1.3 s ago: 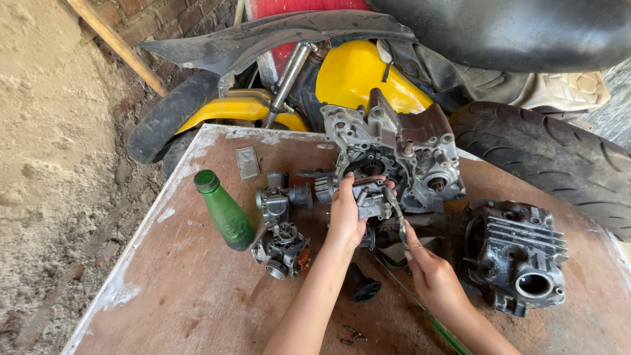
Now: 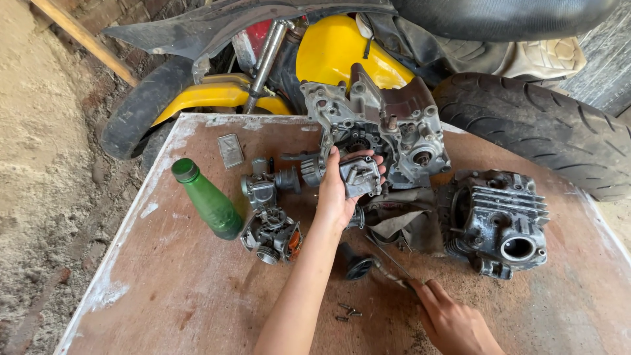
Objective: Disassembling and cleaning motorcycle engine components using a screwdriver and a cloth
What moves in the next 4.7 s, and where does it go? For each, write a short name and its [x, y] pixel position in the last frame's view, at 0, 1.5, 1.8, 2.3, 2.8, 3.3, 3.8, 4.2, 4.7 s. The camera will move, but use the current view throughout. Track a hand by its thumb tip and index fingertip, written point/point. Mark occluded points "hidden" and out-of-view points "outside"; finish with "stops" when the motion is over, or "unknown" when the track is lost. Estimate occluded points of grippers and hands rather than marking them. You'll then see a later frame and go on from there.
small silver carburetor float bowl: [360, 177] [386, 197] [382, 201] [389, 201] [394, 197] [393, 202] [404, 208] [380, 200] [395, 191]
dirty gray cloth: [404, 219] [410, 211] [402, 217] [408, 215] [407, 210] [418, 198] [417, 205] [386, 193] [426, 183]
left hand: [333, 148]/[370, 152] [378, 156]/[387, 168] [374, 160]/[393, 170] [377, 165]/[396, 175] [366, 161]/[402, 169] [370, 158]/[399, 159] [395, 174]/[403, 174] [351, 170]/[378, 172] [360, 168]/[393, 156]
right hand: [423, 303]/[416, 276] [395, 193]/[397, 175] [392, 190]/[382, 178] [399, 192]/[391, 179] [411, 181]/[401, 179] [419, 173]/[404, 156] [398, 166]/[398, 177] [383, 195]/[374, 185] [447, 167]/[444, 155]

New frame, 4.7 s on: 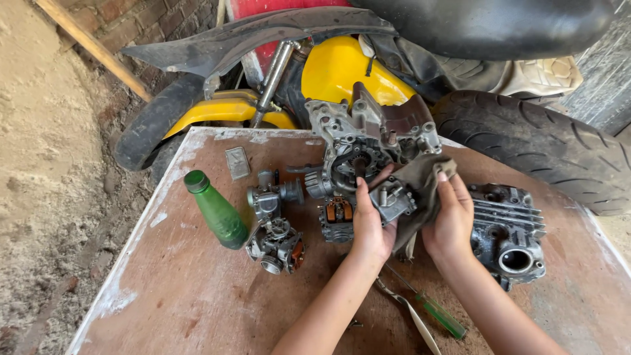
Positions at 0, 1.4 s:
small silver carburetor float bowl: [392, 200] [399, 293]
dirty gray cloth: [421, 192] [469, 211]
left hand: [358, 178]/[390, 166] [402, 257]/[408, 271]
right hand: [442, 178]/[440, 166] [487, 192]/[481, 184]

